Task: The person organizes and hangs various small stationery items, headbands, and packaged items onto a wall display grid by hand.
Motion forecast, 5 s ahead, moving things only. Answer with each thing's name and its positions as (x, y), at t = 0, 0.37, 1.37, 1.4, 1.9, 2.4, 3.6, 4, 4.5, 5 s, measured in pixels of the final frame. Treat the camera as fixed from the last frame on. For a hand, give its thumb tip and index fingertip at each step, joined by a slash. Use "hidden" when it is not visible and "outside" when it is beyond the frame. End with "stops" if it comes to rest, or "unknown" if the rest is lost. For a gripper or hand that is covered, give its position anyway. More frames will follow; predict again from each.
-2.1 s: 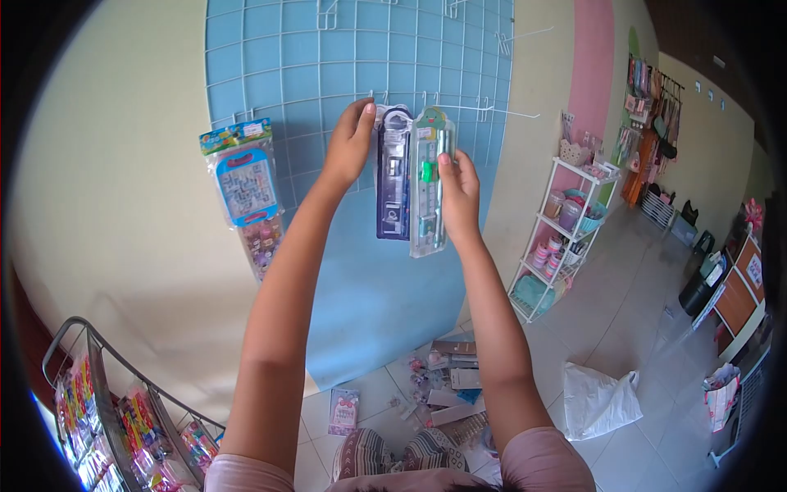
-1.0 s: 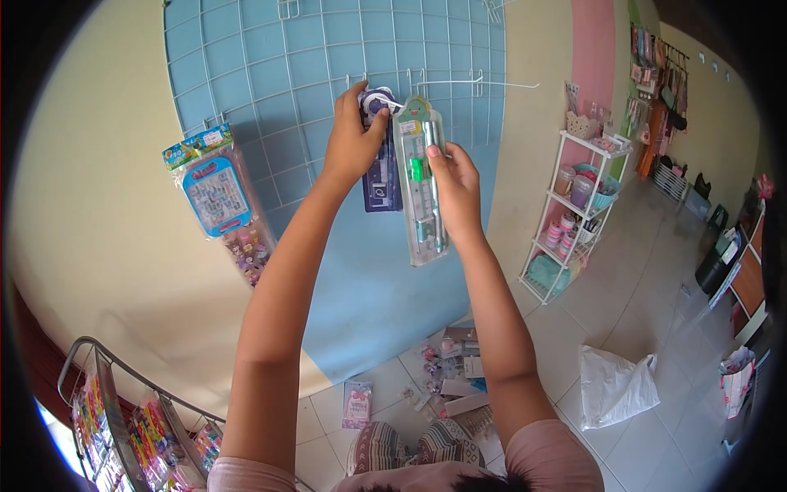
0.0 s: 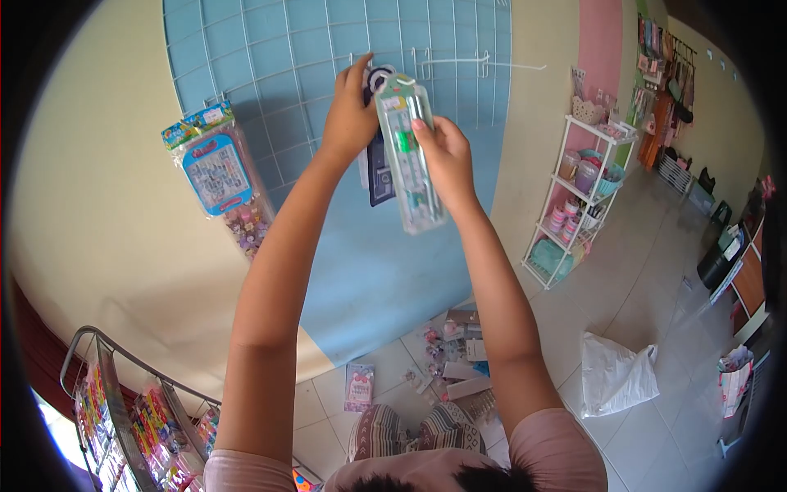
green stationery set: (409, 154) (386, 151) stops
light blue cartoon ruler set: hidden hidden (486, 297) (486, 297) (486, 297) (486, 297) (486, 297) (486, 297) (477, 307) (462, 329)
white ruler set with pink label: hidden hidden hidden hidden hidden hidden (483, 321) (456, 331) (445, 341) hidden
lavender cat ruler set: hidden hidden (505, 318) (505, 318) (505, 318) (486, 324) hidden hidden hidden hidden
brown cartoon ruler set: (462, 316) (462, 316) (462, 316) (462, 316) (466, 320) (473, 319) hidden (454, 309) (444, 320) (451, 317)
left hand: (382, 83)/(371, 58) (351, 270)/(354, 256) (439, 390)/(443, 389) (441, 388)/(444, 387) (480, 353)/(465, 358) (466, 351)/(464, 355) (457, 326)/(460, 327) (459, 336)/(453, 335) (446, 347)/(446, 346) (454, 341)/(450, 339)
right hand: (417, 123)/(416, 126) (464, 215)/(460, 216) (506, 340)/(505, 325) (507, 336)/(506, 321) (481, 332)/(476, 311) (491, 320)/(489, 310) (482, 329)/(489, 319) (479, 309)/(481, 302) (490, 311)/(488, 304) (466, 329)/(474, 327)

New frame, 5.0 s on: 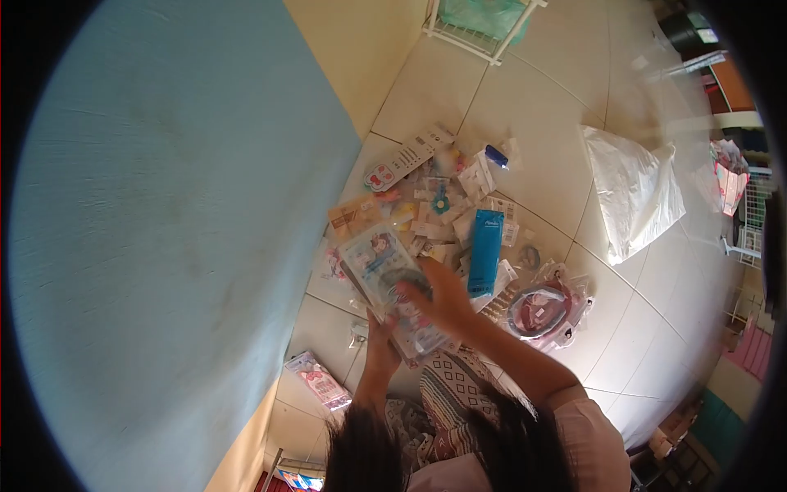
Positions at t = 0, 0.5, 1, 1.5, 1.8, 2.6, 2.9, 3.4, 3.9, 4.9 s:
pink stationery set: (408, 157) (389, 158) (466, 348) hidden hidden hidden hidden hidden hidden hidden
light blue cartoon ruler set: (393, 289) (368, 346) (366, 428) outside outside outside outside outside outside outside
brown cartoon ruler set: (355, 221) (336, 269) (321, 358) outside outside outside outside outside outside outside
left hand: (393, 315)/(382, 292) (375, 361)/(367, 337) (374, 437)/(365, 408) outside outside outside outside outside outside outside
right hand: (402, 288)/(414, 264) (421, 156)/(405, 145) (518, 282)/(511, 233) unknown

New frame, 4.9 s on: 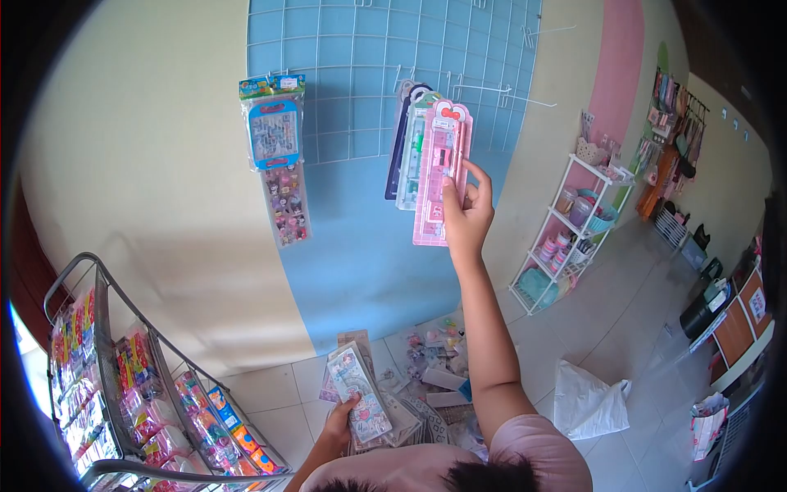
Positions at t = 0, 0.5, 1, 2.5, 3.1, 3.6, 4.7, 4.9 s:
pink stationery set: (441, 173) (426, 163) (439, 164) (433, 130) (418, 134) (423, 141) (422, 130) (430, 133)
light blue cartoon ruler set: (359, 394) (360, 394) (361, 395) (349, 392) (347, 393) (346, 393) (355, 375) (350, 373)
brown cartoon ruler set: (355, 341) (358, 341) (359, 343) (342, 346) (339, 347) (336, 347) (351, 325) (344, 324)
left hand: (358, 397)/(361, 392) (360, 399)/(362, 394) (362, 400)/(365, 394) (346, 395)/(354, 392) (344, 397)/(351, 393) (344, 396)/(350, 393) (354, 381)/(358, 376) (347, 378)/(352, 373)
right hand: (448, 183)/(462, 165) (433, 178)/(449, 156) (445, 178)/(460, 159) (442, 72)/(431, 75) (439, 72)/(432, 81) (433, 86)/(431, 88) (442, 66)/(434, 77) (433, 72)/(439, 81)

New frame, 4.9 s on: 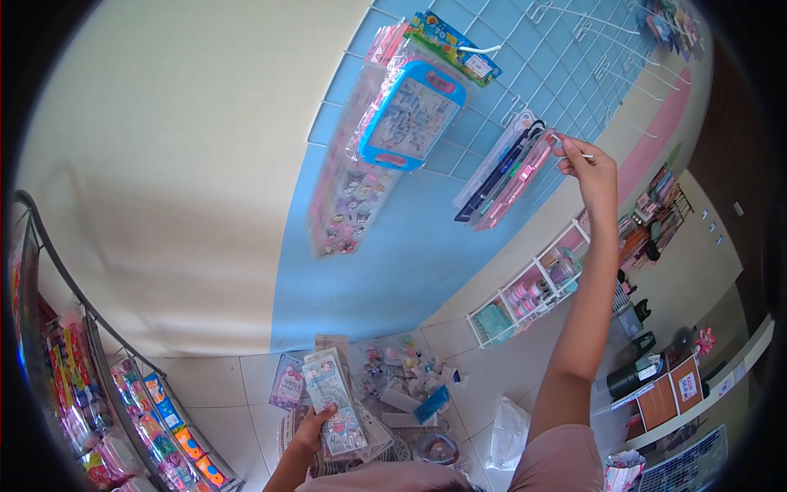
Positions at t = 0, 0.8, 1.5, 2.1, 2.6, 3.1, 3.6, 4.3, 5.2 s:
pink stationery set: (516, 181) (510, 170) (500, 168) (500, 164) (522, 184) stops
light blue cartoon ruler set: (334, 401) (331, 401) (327, 402) (327, 409) (328, 419) (392, 386) (453, 381) (463, 372) (591, 249)
gray astronaut ruler set: hidden hidden hidden hidden hidden hidden (434, 371) (410, 372) (405, 354)
brown cartoon ruler set: (333, 344) (329, 345) (324, 344) (330, 351) (330, 362) (402, 314) (416, 340) (400, 318) (399, 301)
left hand: (334, 408)/(335, 399) (331, 410)/(328, 399) (327, 410)/(326, 400) (329, 416)/(327, 405) (331, 426)/(331, 415) (399, 394)/(389, 378) (433, 400)/(445, 386) (438, 402)/(435, 385) (423, 397)/(421, 379)
right hand: (571, 137)/(561, 141) (554, 130)/(553, 130) (563, 145)/(560, 139) (484, 160)/(549, 158) (512, 186)/(566, 174) (441, 356)/(465, 329) (469, 382)/(461, 372) (481, 365)/(486, 353) (595, 240)/(602, 225)

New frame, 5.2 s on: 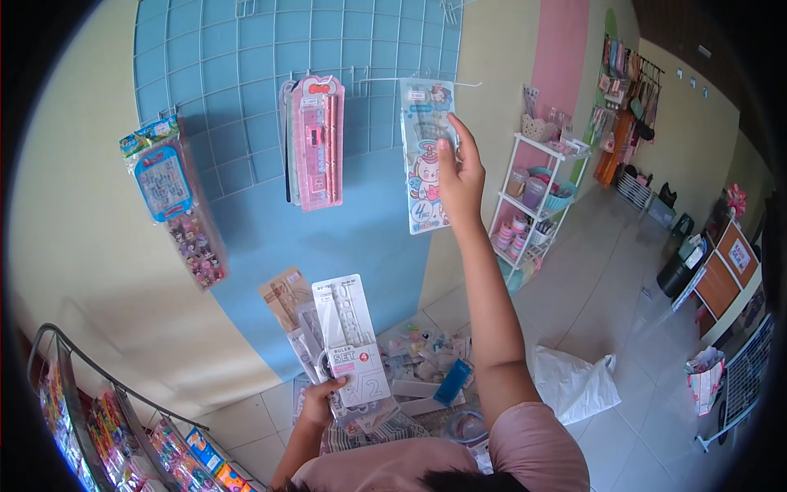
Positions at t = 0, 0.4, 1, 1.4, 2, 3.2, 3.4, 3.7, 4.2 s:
light blue cartoon ruler set: (428, 156) (409, 150) (362, 139) stops
white ruler set with pink label: (352, 341) (349, 342) (343, 335) (362, 279) (423, 145) (417, 152) (419, 147) (412, 148) (403, 152)
gray astronaut ruler set: (315, 344) (313, 344) (308, 338) (335, 350) (341, 361) (334, 366) stops
brown cartoon ruler set: (288, 299) (289, 298) (279, 296) (275, 294) (283, 306) stops
left hand: (342, 382)/(350, 365) (339, 381)/(349, 367) (337, 372)/(345, 359) (336, 360)/(345, 351) (340, 376)/(351, 364) (335, 381)/(346, 368) (335, 381)/(346, 368) unknown
right hand: (444, 142)/(451, 120) (421, 136)/(426, 117) (381, 193)/(393, 179) (376, 289)/(379, 284) (437, 152)/(437, 141) (433, 158)/(428, 153) (435, 157)/(430, 150) (429, 155)/(425, 149) (419, 158)/(418, 152)

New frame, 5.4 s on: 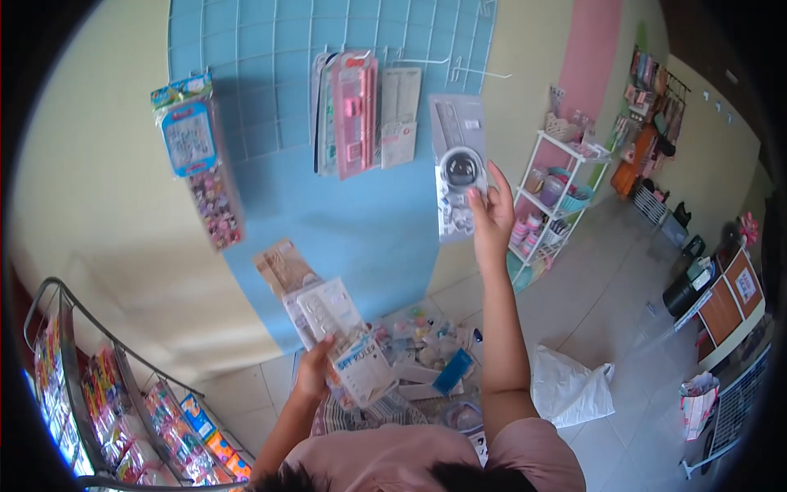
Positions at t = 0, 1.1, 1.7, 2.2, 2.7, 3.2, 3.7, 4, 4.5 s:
gray astronaut ruler set: (459, 167) (384, 125) (384, 125) (384, 125) (384, 125) (384, 125) (384, 125) (384, 125) hidden
white ruler set with blue lettering: (346, 342) (349, 338) (351, 320) (446, 179) (446, 137) (405, 123) stops
lavender cat ruler set: (303, 325) (304, 320) (307, 310) (341, 338) (330, 353) (337, 350) (347, 315) (449, 179) (451, 135)
brown cartoon ruler set: (284, 269) (280, 270) (273, 274) (285, 276) (279, 288) (282, 286) (273, 282) (281, 295) (284, 308)
left hand: (331, 336)/(348, 327) (336, 333)/(337, 324) (333, 317)/(343, 308) (337, 329)/(341, 315) (328, 345)/(330, 330) (338, 344)/(336, 333) (315, 320)/(327, 313) (312, 327)/(327, 322) (309, 339)/(319, 336)
right hand: (471, 192)/(488, 166) (417, 156)/(436, 141) (362, 307)/(369, 301) (469, 167)/(479, 149) (465, 126)/(473, 112) (417, 156)/(427, 147) (361, 311)/(362, 297) (468, 179)/(468, 164) (470, 131)/(468, 121)

